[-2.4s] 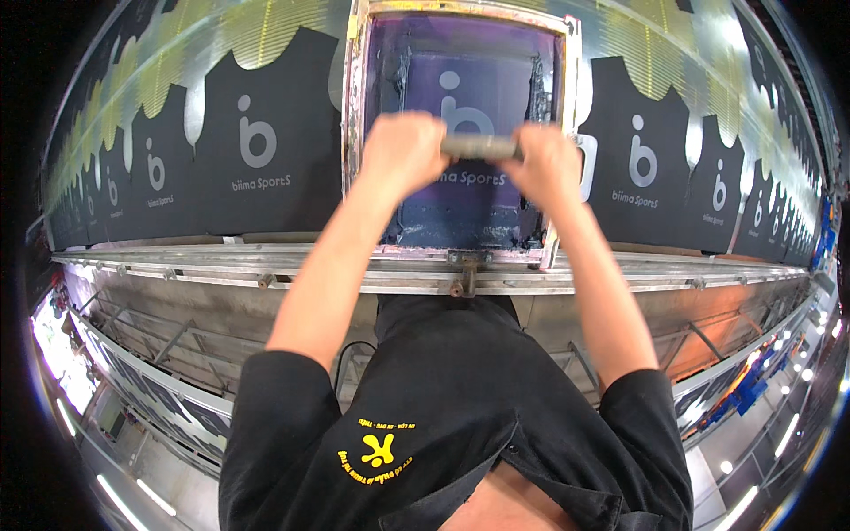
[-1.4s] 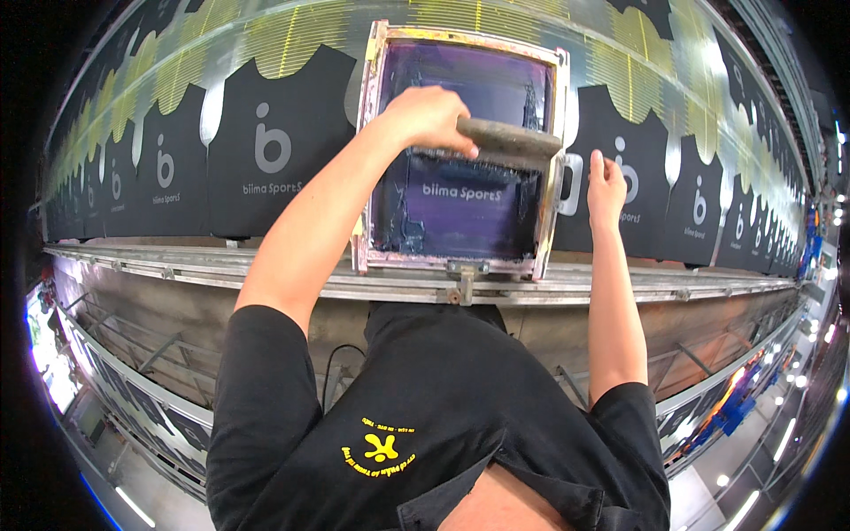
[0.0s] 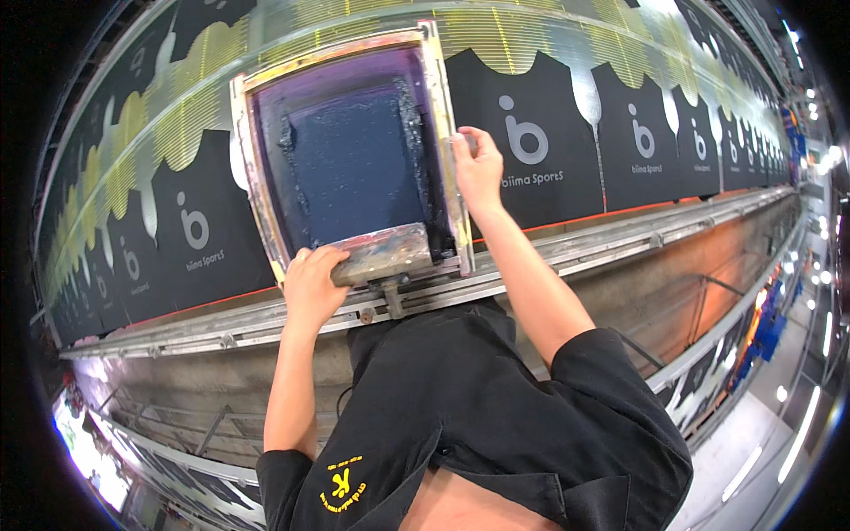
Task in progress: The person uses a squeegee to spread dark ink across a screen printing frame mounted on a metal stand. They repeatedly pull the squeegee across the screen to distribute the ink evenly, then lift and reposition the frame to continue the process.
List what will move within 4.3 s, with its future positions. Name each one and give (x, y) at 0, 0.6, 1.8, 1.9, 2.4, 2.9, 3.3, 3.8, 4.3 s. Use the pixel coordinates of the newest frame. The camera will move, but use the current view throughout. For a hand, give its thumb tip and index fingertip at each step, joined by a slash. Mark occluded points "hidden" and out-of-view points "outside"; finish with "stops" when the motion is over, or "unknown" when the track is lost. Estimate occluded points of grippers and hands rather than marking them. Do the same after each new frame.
ink-stained squeegee: (372, 260) (338, 102) (381, 280) (368, 232) (352, 149) (340, 100) (364, 214) (354, 233) (340, 92)
left hand: (344, 283)/(345, 256) (318, 119)/(310, 110) (356, 300)/(347, 280) (351, 252)/(330, 241) (333, 164)/(319, 158) (324, 130)/(306, 119) (340, 225)/(326, 216) (348, 253)/(323, 236) (328, 109)/(314, 98)
right hand: (455, 134)/(460, 132) (449, 136)/(459, 134) (418, 283)/(412, 262) (401, 236)/(403, 214) (377, 151)/(387, 133) (354, 111)/(381, 90) (383, 212)/(393, 192) (366, 231)/(393, 212) (483, 118)/(483, 131)

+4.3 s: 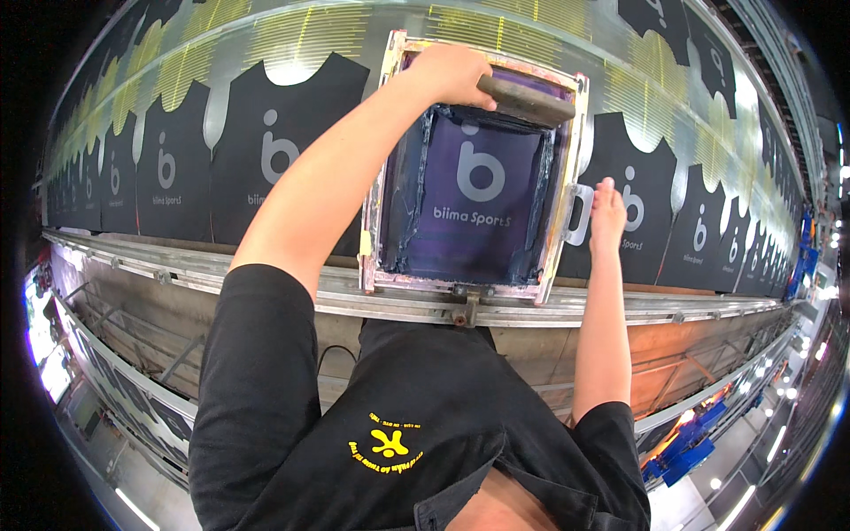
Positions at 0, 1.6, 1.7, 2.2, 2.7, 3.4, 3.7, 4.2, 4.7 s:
ink-stained squeegee: (507, 100) (278, 150) (281, 132) (297, 76) (284, 237) (283, 97) (289, 140) (284, 106) (279, 234)
left hand: (491, 110)/(473, 88) (258, 170)/(261, 155) (263, 149)/(264, 136) (281, 91)/(272, 78) (255, 243)/(265, 224) (262, 117)/(255, 103) (271, 152)/(259, 142) (264, 128)/(255, 113) (260, 238)/(251, 228)
right hand: (604, 179)/(592, 185) (391, 153)/(408, 150) (391, 153)/(407, 151) (305, 80)/(333, 61) (310, 257)/(306, 235) (300, 107)/(325, 91) (304, 152)/(321, 136) (298, 120)/(326, 101) (297, 241)/(308, 230)

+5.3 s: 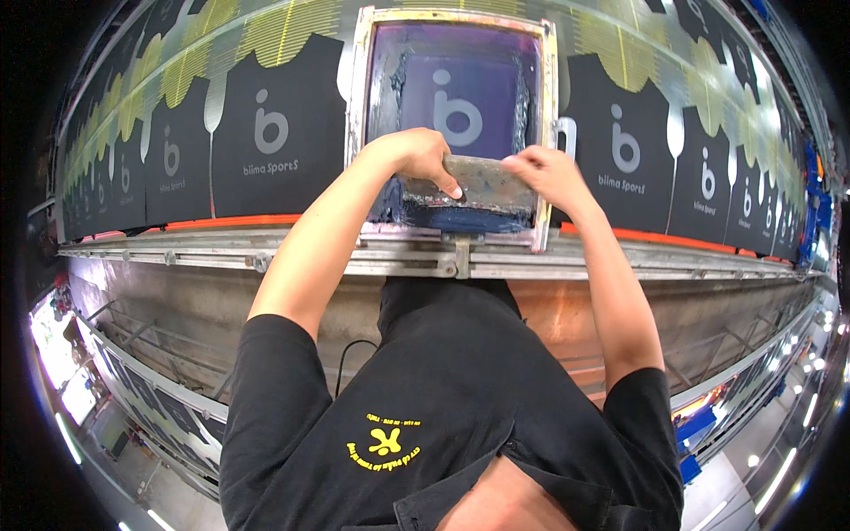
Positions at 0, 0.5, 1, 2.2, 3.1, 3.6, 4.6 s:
ink-stained squeegee: (470, 183) (470, 48) (455, 214) (281, 200) (277, 197) (277, 193) (263, 193)
screen printing frame with purple mesh: (454, 125) (454, 125) (452, 124) (289, 126) stops
left hand: (452, 198)/(440, 175) (445, 59)/(439, 46) (418, 234)/(431, 205) (262, 215)/(265, 193) (266, 211)/(265, 192) (264, 206)/(264, 189) (246, 205)/(244, 189)
right hand: (503, 165)/(517, 165) (564, 125)/(562, 131) (576, 103)/(575, 105) (362, 109)/(386, 98) unknown

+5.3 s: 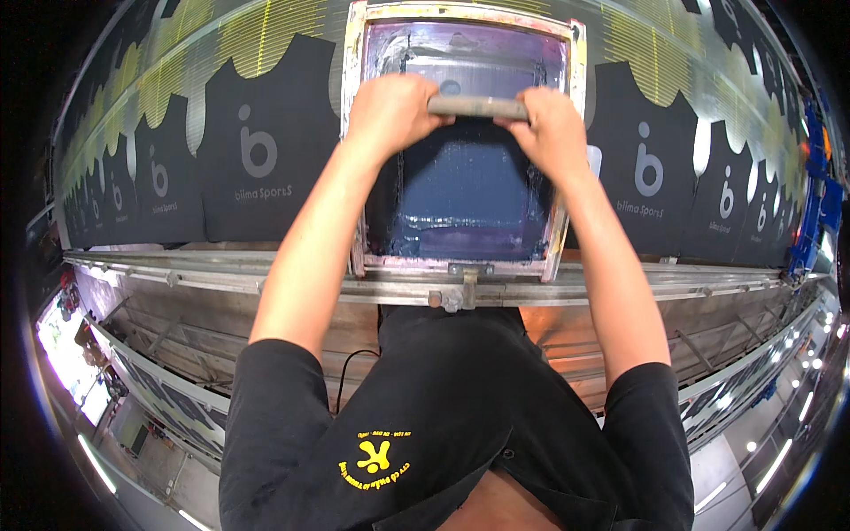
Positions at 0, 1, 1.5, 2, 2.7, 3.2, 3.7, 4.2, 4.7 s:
ink-stained squeegee: (473, 109) (482, 46) (467, 201) (473, 147) (478, 174) (481, 50) (460, 247) (407, 241) (430, 92)
screen printing frame with purple mesh: (464, 139) (464, 139) (464, 139) (464, 139) (464, 139) (464, 139) (466, 137) (405, 114) (431, 151)
left hand: (448, 120)/(428, 105) (461, 66)/(431, 44) (435, 217)/(422, 194) (446, 156)/(427, 140) (447, 191)/(430, 157) (455, 65)/(460, 45) (424, 265)/(447, 240) (380, 256)/(383, 229) (399, 110)/(385, 89)
right hand: (501, 119)/(523, 109) (512, 65)/(536, 56) (495, 216)/(513, 198) (499, 159)/(521, 142) (589, 150)/(588, 154) (597, 135)/(594, 139) (612, 116)/(607, 117) (541, 122)/(542, 116) (534, 131)/(546, 125)

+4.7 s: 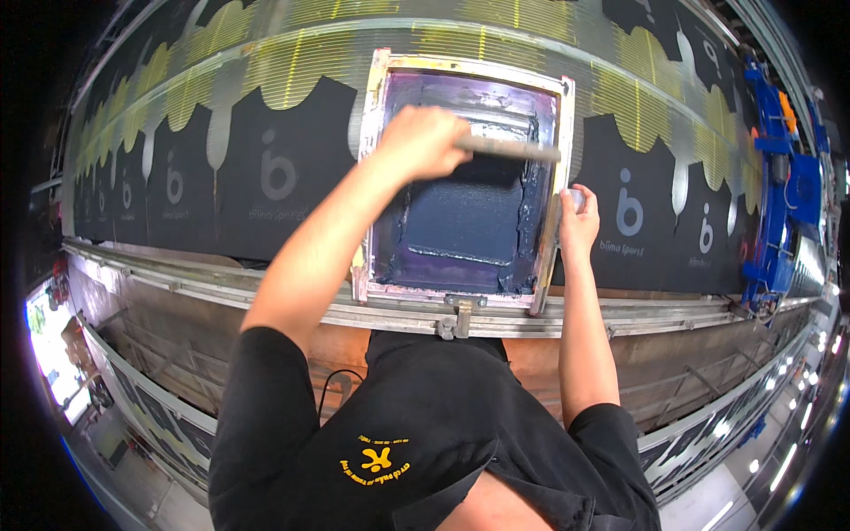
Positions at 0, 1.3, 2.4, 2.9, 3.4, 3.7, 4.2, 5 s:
ink-stained squeegee: (486, 147) (492, 139) (461, 124) (485, 136) (498, 134) (487, 221) (468, 313) (475, 262)
left hand: (463, 158)/(453, 142) (477, 148)/(469, 129) (428, 124)/(435, 109) (463, 143)/(454, 132) (478, 142)/(463, 129) (458, 227)/(451, 215) (426, 326)/(436, 304) (443, 271)/(443, 253)
right hand: (564, 190)/(574, 186) outside/(727, 492) (715, 363)/(726, 375) (660, 253)/(663, 246) (522, 150)/(546, 143) (512, 235)/(531, 224) (502, 342)/(501, 321) (513, 278)/(514, 259)

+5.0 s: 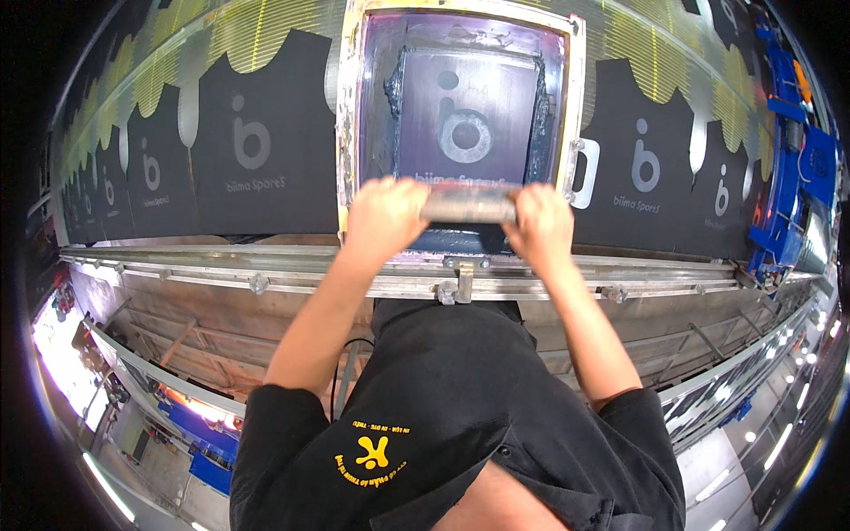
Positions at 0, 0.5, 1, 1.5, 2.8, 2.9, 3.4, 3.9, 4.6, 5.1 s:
ink-stained squeegee: (464, 206) (481, 47) (481, 205) (481, 123) (430, 219) (433, 217) (406, 198) (448, 92) (443, 95) (424, 248)
screen printing frame with purple mesh: (462, 133) (462, 133) (462, 133) (462, 133) (431, 127) stops
left hand: (423, 220)/(422, 199) (453, 59)/(432, 39) (459, 220)/(434, 198) (455, 141)/(429, 112) (406, 232)/(409, 209) (407, 226)/(399, 206) (392, 213)/(378, 182) (425, 108)/(403, 78) (419, 107)/(398, 91) (388, 266)/(395, 240)
right hand: (508, 222)/(512, 201) (505, 60)/(537, 49) (502, 222)/(534, 209) (610, 146)/(611, 147) (566, 121)/(567, 113) (556, 129)/(557, 121) (552, 124)/(561, 116) (543, 126)/(554, 117) (460, 108)/(488, 95) (460, 267)/(460, 249)

